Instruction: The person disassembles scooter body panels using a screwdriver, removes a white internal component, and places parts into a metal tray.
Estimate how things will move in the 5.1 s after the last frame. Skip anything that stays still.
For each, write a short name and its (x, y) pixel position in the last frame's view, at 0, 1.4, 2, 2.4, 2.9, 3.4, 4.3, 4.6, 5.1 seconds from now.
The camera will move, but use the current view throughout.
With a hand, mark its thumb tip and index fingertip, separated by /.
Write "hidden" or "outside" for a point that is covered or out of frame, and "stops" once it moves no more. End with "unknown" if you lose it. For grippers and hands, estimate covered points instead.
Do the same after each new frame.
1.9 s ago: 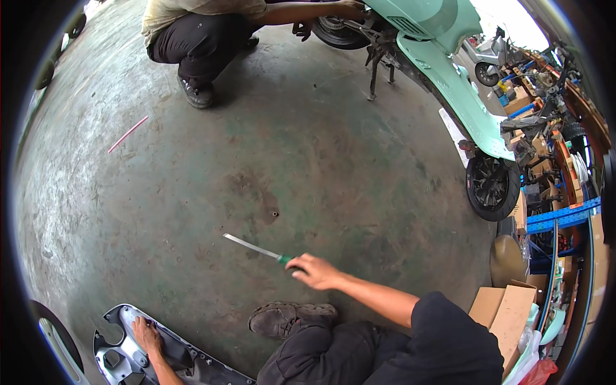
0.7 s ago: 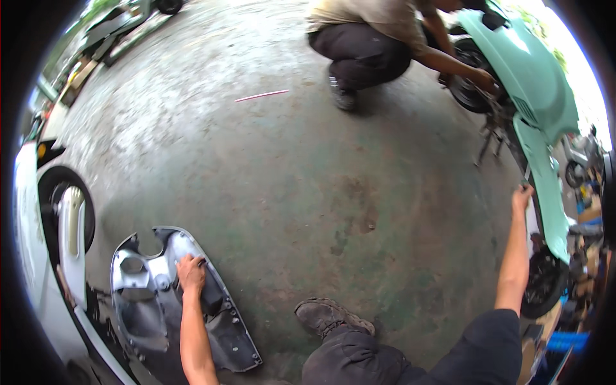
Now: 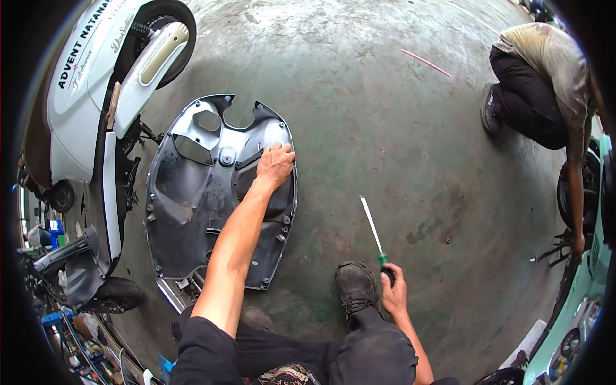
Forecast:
green-handled screwdriver: (377, 241) (306, 165) (303, 160) hidden hidden hidden (441, 281) (552, 312) (562, 296)
left hand: (292, 163)/(290, 161) (288, 160)/(292, 159) (290, 165)/(291, 158) (289, 161)/(285, 150) (292, 163)/(287, 150) (288, 159)/(287, 149) (279, 160)/(280, 156) stops
right hand: (385, 274)/(390, 264) (316, 172)/(322, 160) (314, 162)/(318, 147) (292, 160)/(304, 151) (301, 175)/(300, 148) (305, 170)/(309, 151) (445, 309)/(445, 310) (543, 316)/(539, 318) (560, 293)/(552, 297)

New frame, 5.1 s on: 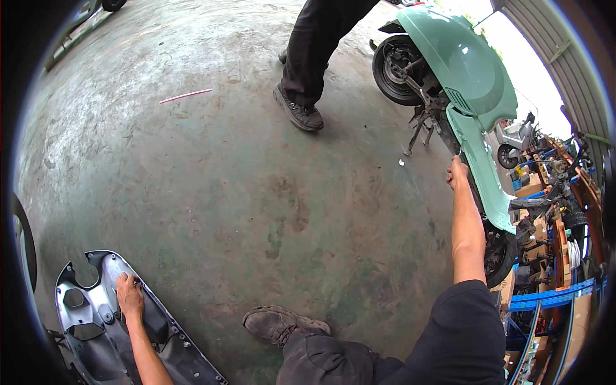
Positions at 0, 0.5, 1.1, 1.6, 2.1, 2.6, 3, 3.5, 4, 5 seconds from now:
green-handled screwdriver: (459, 154) (453, 139) (454, 147) (455, 152) (460, 153) (305, 302) (282, 245) (136, 313) (135, 317) (104, 309)
left hand: (137, 286)/(134, 283) (137, 287)/(134, 282) (139, 288)/(137, 282) (137, 286)/(133, 281) (143, 278)/(137, 279) (102, 280)/(114, 293) (112, 322)/(118, 324) (126, 322)/(120, 309) (133, 318)/(119, 300) (136, 321)/(120, 306)
right hand: (454, 155)/(450, 164) (448, 142)/(446, 150) (450, 147)/(444, 156) (450, 152)/(445, 161) (445, 152)/(444, 159) (329, 312)/(326, 296) (315, 256)/(309, 244) (147, 309)/(143, 292) (152, 320)/(143, 305) (87, 297)/(95, 284)

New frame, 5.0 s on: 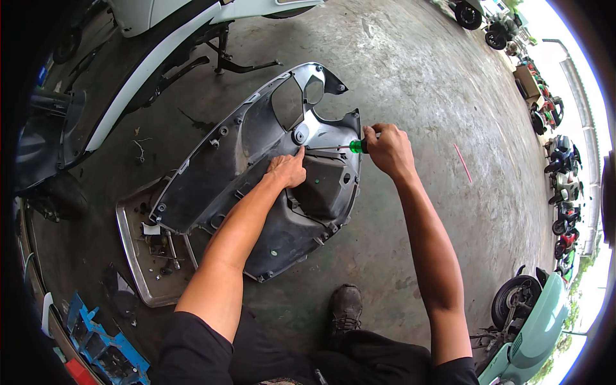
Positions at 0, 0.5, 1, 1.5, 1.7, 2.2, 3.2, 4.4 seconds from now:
green-handled screwdriver: (345, 147) (348, 171) (344, 162) (343, 161) (347, 162) (351, 162) (346, 159) hidden
left hand: (297, 170)/(298, 146) (294, 169)/(300, 143) (294, 169)/(301, 144) (293, 168)/(300, 143) (292, 168)/(299, 142) (297, 154)/(300, 142) (291, 151)/(293, 142) (276, 137)/(277, 133)
right hand: (364, 131)/(369, 140) (349, 169)/(360, 161) (348, 165)/(361, 153) (361, 158)/(366, 165) (358, 162)/(364, 153) (364, 169)/(375, 145) (352, 160)/(365, 134) (335, 158)/(349, 144)

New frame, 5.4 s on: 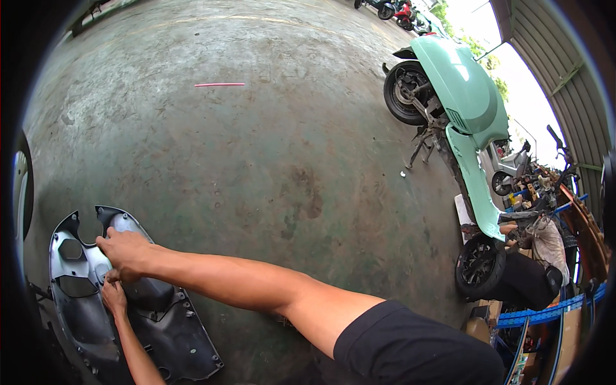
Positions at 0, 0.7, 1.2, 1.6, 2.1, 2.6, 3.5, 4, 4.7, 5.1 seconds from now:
green-handled screwdriver: hidden (122, 266) (117, 276) (114, 275) hidden hidden (128, 276) (128, 276) (128, 277) (142, 281)
right hand: (117, 276)/(110, 246) (121, 273)/(123, 252) (121, 271)/(112, 258) (109, 266)/(111, 249) (111, 285)/(114, 275) (111, 273)/(100, 249) (156, 292)/(150, 285) (155, 297)/(148, 286) (147, 295)/(145, 287) (164, 293)/(162, 288)

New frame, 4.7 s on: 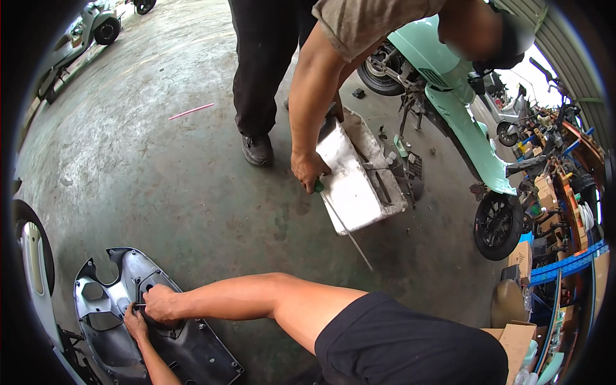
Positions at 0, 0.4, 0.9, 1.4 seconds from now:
green-handled screwdriver: (143, 305) (158, 306) (164, 300) (210, 232)
right hand: (163, 317)/(161, 310) (179, 313)/(177, 309) (202, 301)/(192, 305) (225, 260)/(220, 248)

